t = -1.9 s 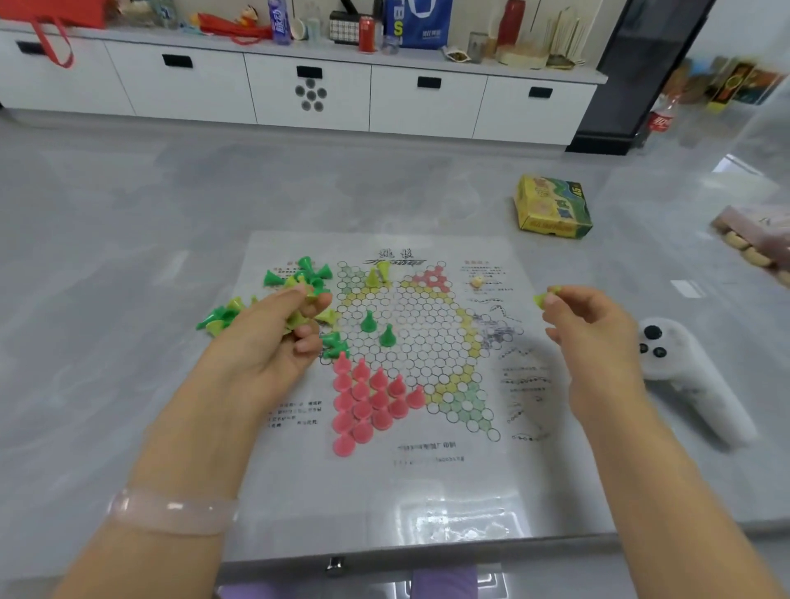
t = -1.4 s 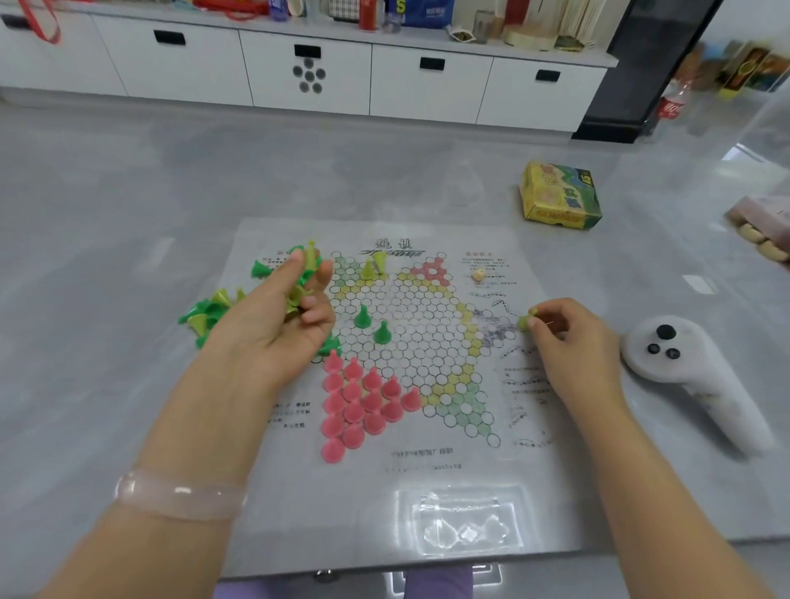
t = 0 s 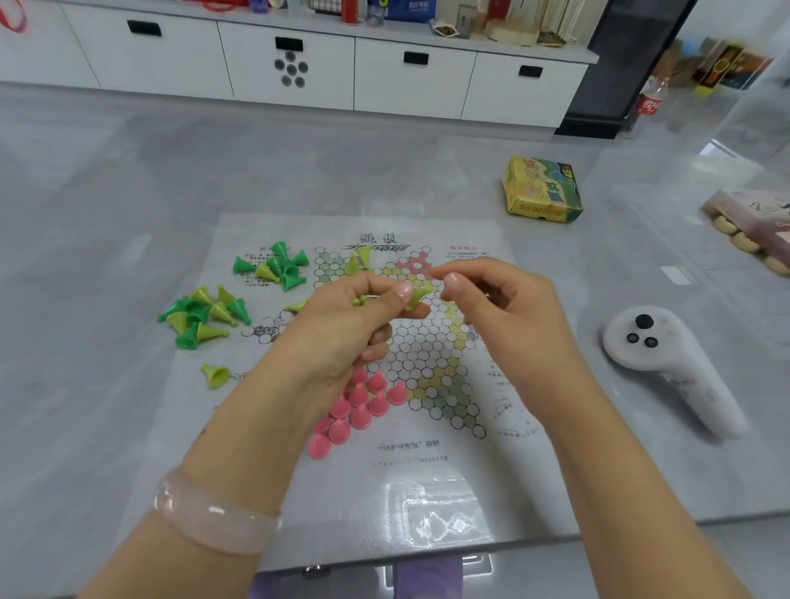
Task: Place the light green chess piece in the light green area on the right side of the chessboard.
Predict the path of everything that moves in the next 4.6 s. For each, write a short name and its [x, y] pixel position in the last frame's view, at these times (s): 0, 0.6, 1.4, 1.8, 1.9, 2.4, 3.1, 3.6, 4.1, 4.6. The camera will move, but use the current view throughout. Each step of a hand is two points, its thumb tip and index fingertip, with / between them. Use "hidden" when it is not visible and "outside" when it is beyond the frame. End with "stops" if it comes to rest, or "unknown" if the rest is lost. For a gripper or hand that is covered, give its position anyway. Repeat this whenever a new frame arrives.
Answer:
light green cone piece: [420, 294] [418, 295] [489, 307] [490, 312] [491, 311] [491, 311] hidden hidden [490, 309] [490, 309]
light green cone piece: hidden hidden hidden hidden hidden hidden [393, 296] [400, 305] [494, 285] [497, 322]
light green cone piece: hidden hidden hidden hidden hidden hidden [404, 316] [411, 334] [397, 310] [392, 300]
left hand: [411, 291]/[414, 298] [411, 290]/[413, 296] [377, 276]/[388, 279] [373, 274]/[384, 276] [373, 275]/[383, 274] [372, 275]/[383, 275] [399, 299]/[416, 280] [411, 316]/[418, 285] [390, 294]/[397, 272] [384, 284]/[389, 267]
right hand: [437, 276]/[426, 269] [421, 286]/[414, 292] [496, 292]/[496, 299] [496, 293]/[495, 302] [496, 290]/[497, 300] [496, 293]/[495, 302] [403, 283]/[388, 283] [401, 292]/[388, 304] [501, 265]/[494, 271] [504, 303]/[495, 312]

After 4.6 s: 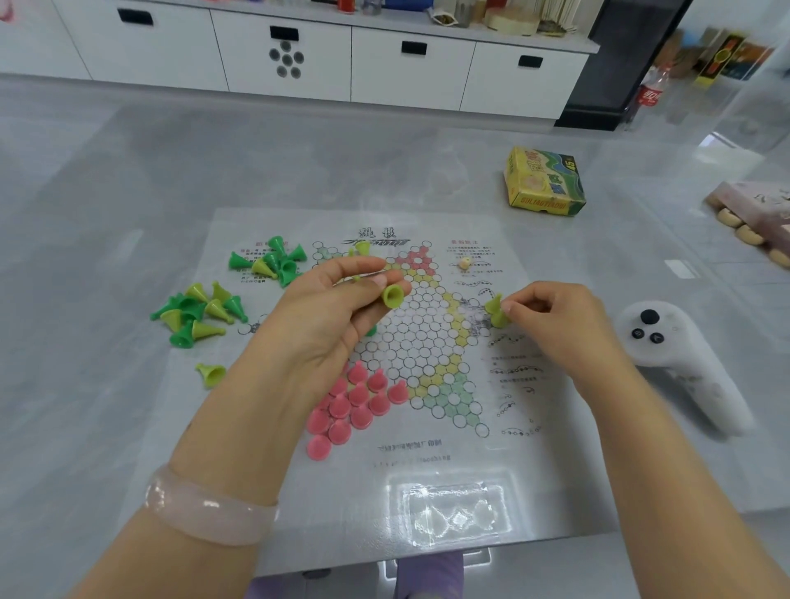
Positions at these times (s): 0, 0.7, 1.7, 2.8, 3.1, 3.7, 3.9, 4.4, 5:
light green cone piece: [393, 296] [397, 297] [424, 285] [419, 287] [418, 288] stops
handful of light green cone pieces: hidden hidden hidden [196, 267] [155, 266] hidden hidden hidden [186, 255]
left hand: [384, 280]/[389, 263] [388, 281]/[393, 264] [210, 292]/[221, 261] [196, 266]/[192, 261] [152, 269]/[175, 273] [122, 232]/[148, 261] [162, 269]/[185, 244] [198, 292]/[205, 286] [163, 243]/[182, 252]
right hand: [506, 298]/[498, 308] [518, 269]/[507, 282] [421, 291]/[411, 282] [419, 292]/[408, 285] [417, 294]/[406, 285] [413, 294]/[403, 284] [416, 296]/[405, 287] stops

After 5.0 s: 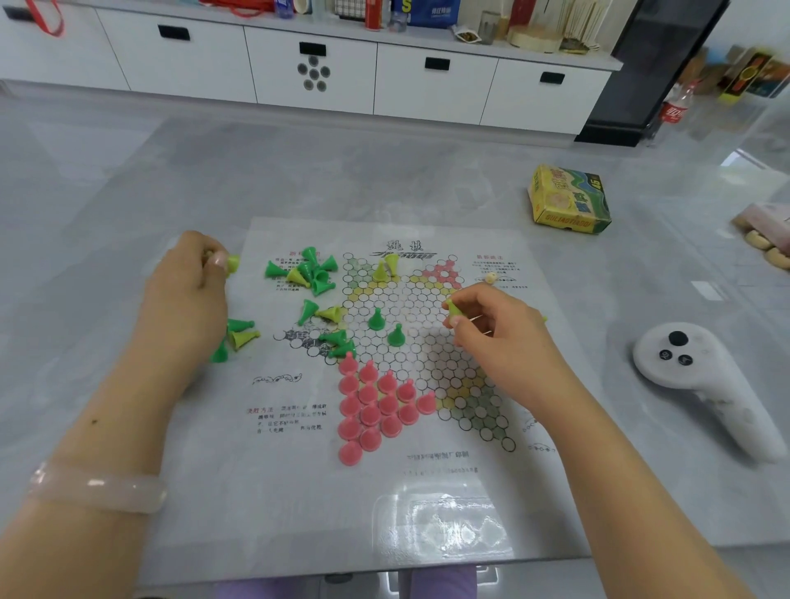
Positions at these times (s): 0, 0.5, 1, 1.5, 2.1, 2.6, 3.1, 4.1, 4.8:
light green cone piece: [452, 308] [537, 270] [513, 296] [497, 314] stops
light green cone piece: hidden hidden hidden hidden hidden [402, 311] [406, 311] [507, 327] [505, 328]
handful of light green cone pieces: [231, 263] [261, 279] [324, 298] [324, 296] [336, 315] [371, 310] [374, 311] [367, 306] [371, 313]
left hand: [211, 252]/[227, 260] [277, 251]/[270, 245] [337, 272]/[354, 261] [336, 271]/[352, 260] [366, 277]/[369, 279] [425, 318]/[407, 308] [427, 319]/[415, 308] [372, 291]/[390, 283] [384, 302]/[398, 289]
right hand: [449, 313]/[440, 303] [531, 272]/[536, 268] [522, 284]/[512, 281] [506, 300]/[504, 297] [501, 284]/[500, 270] [407, 291]/[400, 295] [409, 299]/[405, 304] [508, 304]/[506, 315] [504, 267]/[494, 279]

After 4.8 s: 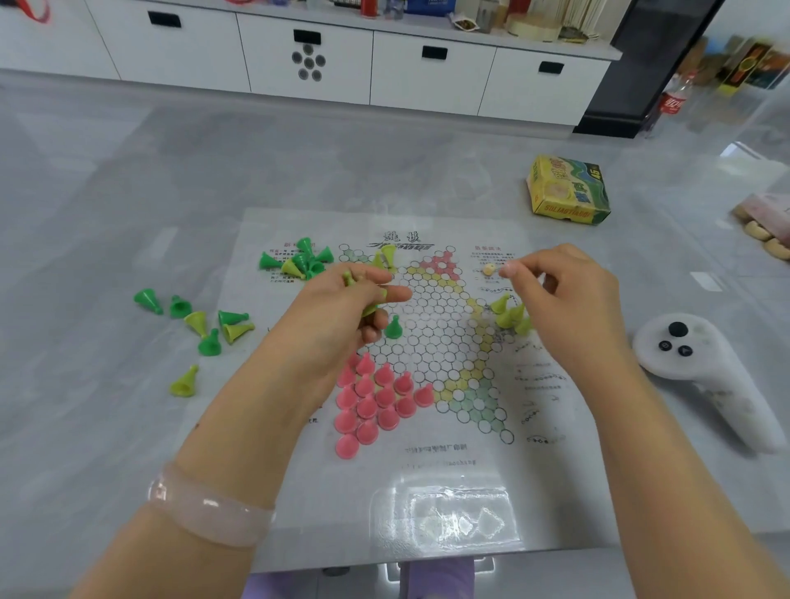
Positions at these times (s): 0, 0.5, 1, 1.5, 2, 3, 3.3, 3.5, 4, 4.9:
light green cone piece: hidden [423, 307] [468, 284] [505, 326] [510, 335] [510, 334] [509, 334] [511, 334] [510, 335] hidden
handful of light green cone pieces: [367, 304] [393, 304] [383, 298] [372, 291] [362, 284] hidden hidden hidden hidden [389, 306]
left hand: [380, 293]/[395, 279] [442, 313]/[421, 305] [413, 279]/[414, 299] [395, 272]/[418, 286] [391, 273]/[410, 274] [387, 272]/[408, 269] [385, 272]/[406, 268] [384, 271]/[407, 270] [384, 272]/[409, 270] [424, 293]/[428, 272]
right hand: [503, 257]/[493, 269] [430, 286]/[418, 294] [477, 264]/[472, 272] [512, 310]/[510, 319] [514, 316]/[516, 327] [515, 317]/[514, 323] [518, 317]/[516, 324] [518, 316]/[517, 322] [517, 309]/[514, 318] [430, 281]/[427, 287]

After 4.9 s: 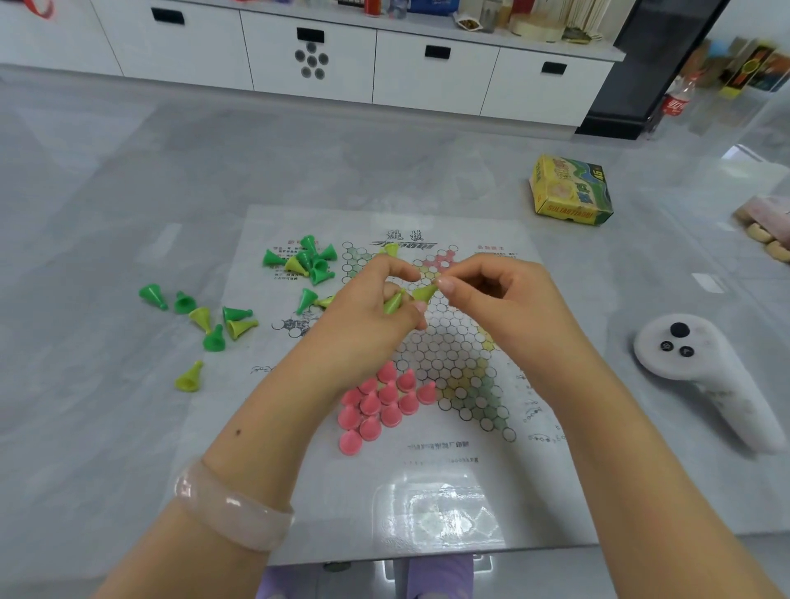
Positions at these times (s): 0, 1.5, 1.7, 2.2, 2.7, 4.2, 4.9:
light green cone piece: [423, 293] [484, 298] [482, 298] [479, 299] [481, 299] hidden hidden
handful of light green cone pieces: [393, 304] hidden hidden hidden hidden [166, 282] hidden
left hand: [429, 291]/[432, 270] [347, 278]/[385, 255] [346, 279]/[384, 255] [346, 279]/[381, 254] [340, 274]/[376, 251] [180, 249]/[183, 245] [198, 313]/[214, 285]
right hand: [434, 280]/[431, 285] [501, 276]/[498, 280] [498, 277]/[495, 280] [492, 283]/[493, 277] [492, 286]/[490, 285] [163, 238]/[162, 224] [280, 283]/[262, 270]

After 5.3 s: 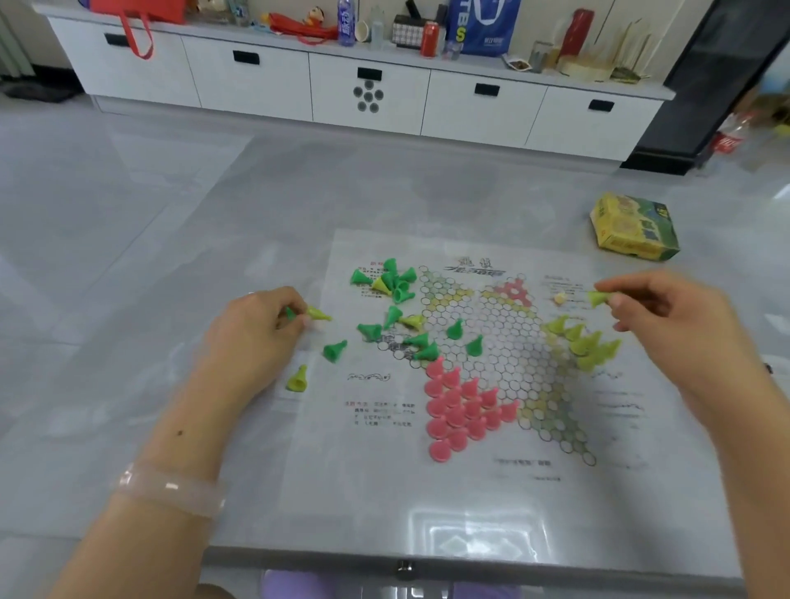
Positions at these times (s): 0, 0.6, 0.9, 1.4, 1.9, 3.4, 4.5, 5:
light green cone piece: [597, 298] [574, 324] [570, 321] [562, 338] [562, 339] [559, 340] hidden [562, 338]
light green cone piece: [317, 314] [470, 309] [502, 309] [510, 311] [508, 308] [506, 306] [531, 319] [571, 349]
handful of light green cone pieces: hidden [428, 316] [460, 313] [466, 316] [463, 314] [461, 314] [480, 323] hidden
left hand: [308, 311]/[310, 319] [456, 302]/[457, 311] [488, 303]/[491, 311] [497, 307]/[497, 314] [494, 304]/[493, 311] [492, 301]/[491, 310] [519, 311]/[526, 327] [487, 324]/[506, 320]
right hand: [606, 289]/[593, 283] [584, 309]/[571, 308] [586, 310]/[571, 306] [579, 324]/[558, 322] [571, 325]/[557, 324] [567, 325]/[557, 322] [539, 309]/[527, 308] [576, 328]/[573, 336]

